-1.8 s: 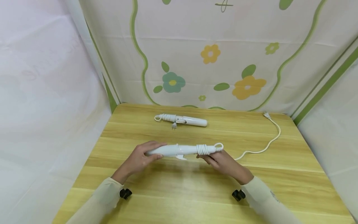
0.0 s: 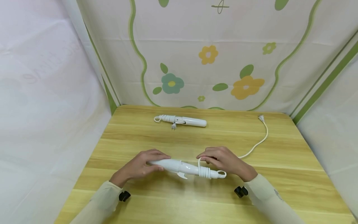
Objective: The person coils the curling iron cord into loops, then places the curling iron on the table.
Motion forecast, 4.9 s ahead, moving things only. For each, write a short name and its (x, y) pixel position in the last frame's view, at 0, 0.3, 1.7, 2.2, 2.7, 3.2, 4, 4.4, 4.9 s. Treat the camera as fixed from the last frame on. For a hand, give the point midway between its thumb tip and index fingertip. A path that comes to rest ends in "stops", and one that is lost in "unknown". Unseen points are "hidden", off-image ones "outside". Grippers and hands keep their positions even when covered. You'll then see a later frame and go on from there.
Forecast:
white curling iron with cord: (186, 168) (185, 161) (185, 142) (172, 132) (180, 151) (185, 166) (186, 147) (184, 140) (178, 139)
left hand: (166, 165) (166, 160) (166, 147) (157, 140) (165, 153) (166, 164) (167, 150) (166, 146) (162, 146)
right hand: (200, 161) (199, 161) (199, 148) (196, 151) (200, 152) (201, 157) (197, 155) (196, 152) (198, 158)

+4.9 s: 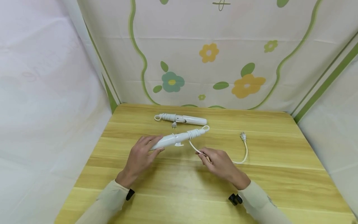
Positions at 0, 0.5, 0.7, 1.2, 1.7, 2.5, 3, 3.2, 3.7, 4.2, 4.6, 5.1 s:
white curling iron with cord: (178, 138) (184, 156) (186, 163) (185, 160) (186, 147) (179, 142) (185, 160) (185, 165) (184, 161) (187, 148) (181, 138) (181, 148)
left hand: (162, 144) (167, 157) (168, 162) (167, 159) (167, 150) (163, 148) (168, 160) (167, 163) (166, 160) (168, 151) (164, 145) (166, 151)

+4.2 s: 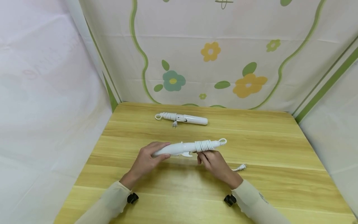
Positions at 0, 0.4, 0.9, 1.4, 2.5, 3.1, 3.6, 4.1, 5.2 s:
white curling iron with cord: (188, 147) (182, 138) (182, 147) (187, 169) (189, 147) (188, 144) (185, 145) (189, 165) (191, 160)
left hand: (169, 150) (165, 144) (167, 151) (170, 167) (172, 151) (171, 149) (168, 150) (173, 164) (171, 160)

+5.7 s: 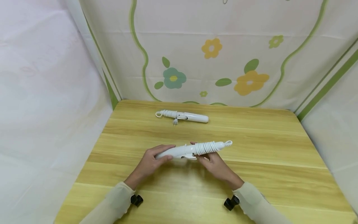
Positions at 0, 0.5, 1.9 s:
right hand: (194, 151) (200, 146) unknown

